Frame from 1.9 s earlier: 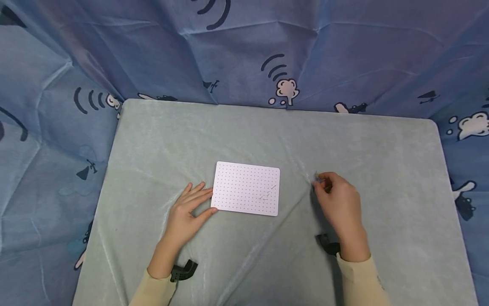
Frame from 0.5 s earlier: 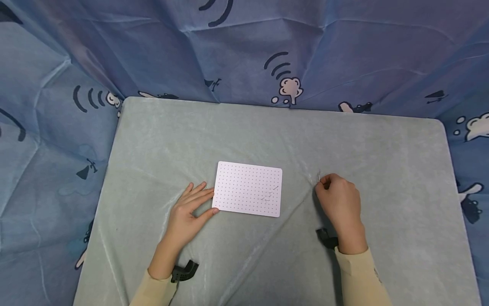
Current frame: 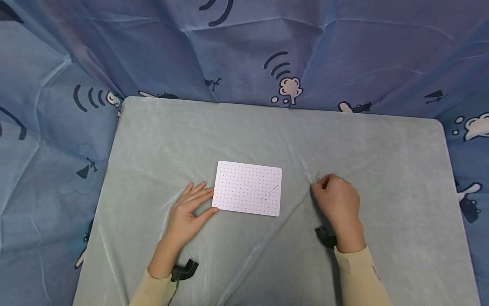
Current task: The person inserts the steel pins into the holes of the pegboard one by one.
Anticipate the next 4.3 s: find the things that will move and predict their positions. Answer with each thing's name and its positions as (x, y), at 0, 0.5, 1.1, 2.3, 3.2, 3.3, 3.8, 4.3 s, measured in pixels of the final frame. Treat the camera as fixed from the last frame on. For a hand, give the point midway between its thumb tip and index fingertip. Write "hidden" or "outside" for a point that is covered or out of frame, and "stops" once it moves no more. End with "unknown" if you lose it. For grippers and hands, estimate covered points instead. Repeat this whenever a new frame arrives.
thin steel pin: hidden (317, 179) (316, 179) (276, 192) stops
right hand: (331, 190) (329, 183) (324, 178) (287, 195) (284, 195) (283, 194) (293, 191) (326, 180)

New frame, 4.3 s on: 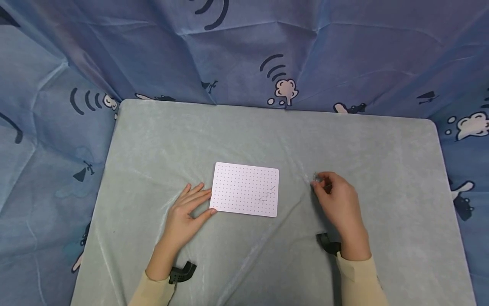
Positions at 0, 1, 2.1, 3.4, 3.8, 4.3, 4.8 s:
thin steel pin: hidden hidden (319, 183) (287, 190) (276, 194) stops
right hand: (322, 180) (325, 184) (330, 186) (296, 193) (287, 195) stops

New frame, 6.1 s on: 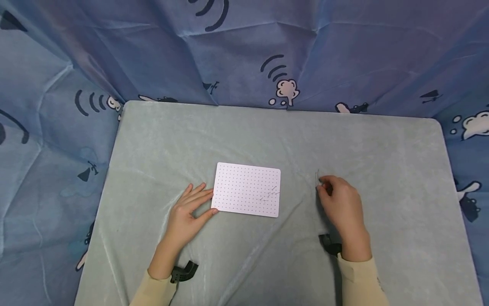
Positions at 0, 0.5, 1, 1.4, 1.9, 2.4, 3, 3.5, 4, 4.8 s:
thin steel pin: hidden hidden hidden hidden hidden (317, 185) (328, 184) (300, 192) (275, 201) (272, 201)
right hand: (327, 183) (327, 183) (327, 184) (328, 185) (327, 183) (331, 187) (340, 184) (308, 193) (287, 203) (284, 204)

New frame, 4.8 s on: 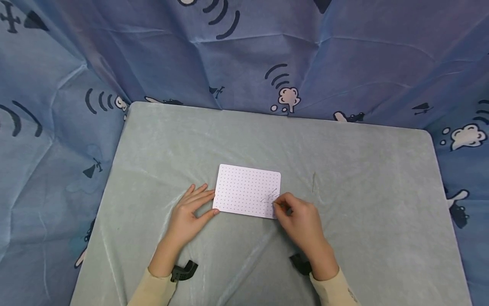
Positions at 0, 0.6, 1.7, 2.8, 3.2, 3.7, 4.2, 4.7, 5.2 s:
thin steel pin: hidden hidden hidden hidden (312, 179) (315, 180) (310, 187) (290, 196) (278, 198)
right hand: (284, 205) (288, 205) (321, 180) (326, 185) (327, 182) (329, 182) (323, 187) (301, 197) (291, 202)

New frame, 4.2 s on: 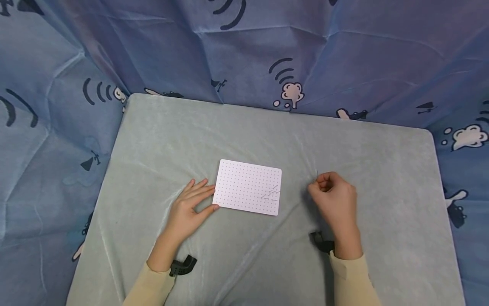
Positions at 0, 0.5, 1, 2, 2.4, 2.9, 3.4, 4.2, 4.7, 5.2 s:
thin steel pin: (312, 184) (292, 193) (279, 195) (276, 195) stops
thin steel pin: (316, 178) (316, 178) (316, 178) (316, 178) (316, 178) (316, 178) (316, 178) (317, 177) (320, 178) (327, 177)
right hand: (325, 185) (302, 195) (292, 199) (289, 200) (290, 198) (322, 178) (324, 177) (326, 177) (329, 176) (331, 175)

